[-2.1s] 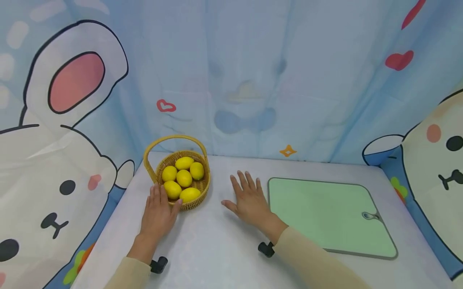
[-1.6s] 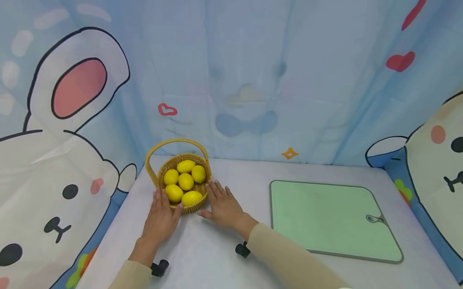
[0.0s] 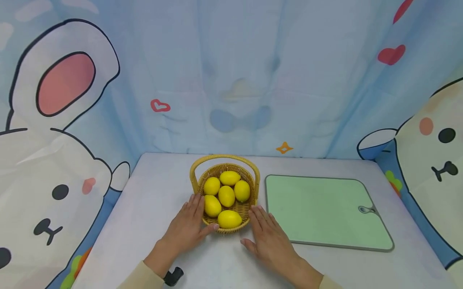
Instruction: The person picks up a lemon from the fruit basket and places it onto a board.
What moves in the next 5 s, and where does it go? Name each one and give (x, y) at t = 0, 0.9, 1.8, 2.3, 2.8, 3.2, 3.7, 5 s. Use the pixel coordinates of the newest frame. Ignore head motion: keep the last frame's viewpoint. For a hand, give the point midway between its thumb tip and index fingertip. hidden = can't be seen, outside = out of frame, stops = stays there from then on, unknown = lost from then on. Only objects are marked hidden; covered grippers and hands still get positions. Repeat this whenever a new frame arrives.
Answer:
yellow lemon: (229, 219) (229, 219) (221, 218) (222, 218) (222, 211) (223, 206) (228, 200) (295, 179)
right hand: (258, 222) (240, 204) (233, 215) (231, 218) (230, 212) (230, 205) (237, 198) (303, 177)

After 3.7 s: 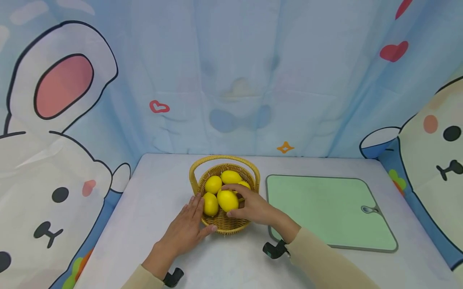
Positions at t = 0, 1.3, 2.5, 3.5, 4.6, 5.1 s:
yellow lemon: (228, 201) (296, 180) (292, 188) stops
right hand: (237, 199) (304, 177) (301, 184) (300, 183) (302, 179) (267, 190)

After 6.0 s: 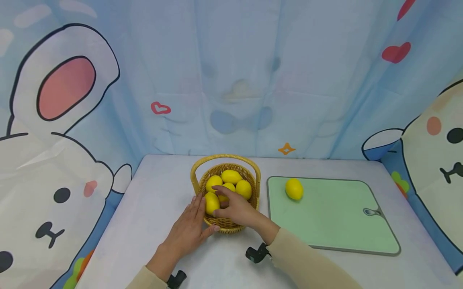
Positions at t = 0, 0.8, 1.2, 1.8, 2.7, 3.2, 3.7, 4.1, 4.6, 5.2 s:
yellow lemon: (211, 203) (214, 213) (215, 213) (218, 207) (237, 197) (253, 193) (285, 183) (312, 175) (320, 181) (317, 188)
right hand: (226, 197) (223, 210) (223, 213) (227, 204) (247, 193) (263, 192) (294, 181) (321, 172) (329, 177) (325, 184)

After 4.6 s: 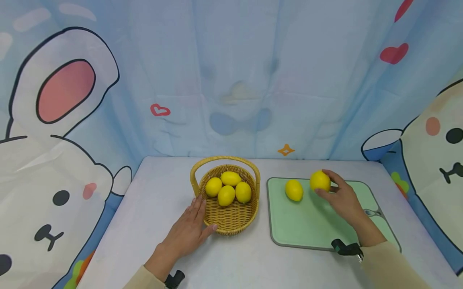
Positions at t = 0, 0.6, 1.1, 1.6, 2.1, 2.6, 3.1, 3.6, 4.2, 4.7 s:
right hand: (329, 177) (325, 184) (325, 185) (325, 184) (324, 183) (325, 176) (312, 173) (286, 181) (246, 193) (236, 188)

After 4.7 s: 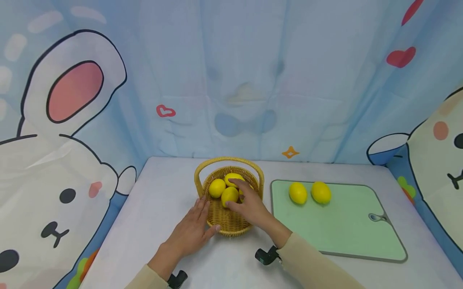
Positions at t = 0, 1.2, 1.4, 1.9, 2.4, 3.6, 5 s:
yellow lemon: (229, 197) (217, 214) (217, 215) (218, 217) (219, 211) (236, 200) (298, 188)
right hand: (240, 189) (228, 209) (225, 212) (228, 216) (227, 208) (246, 198) (308, 187)

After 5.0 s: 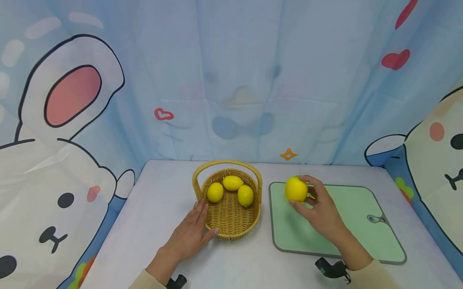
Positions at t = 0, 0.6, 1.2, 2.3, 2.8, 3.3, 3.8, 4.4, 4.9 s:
yellow lemon: (296, 189) (331, 183) (347, 190) (343, 193) (342, 194) stops
right hand: (306, 188) (340, 181) (357, 185) (353, 188) (352, 188) (351, 191) (352, 191) (354, 188) (328, 187)

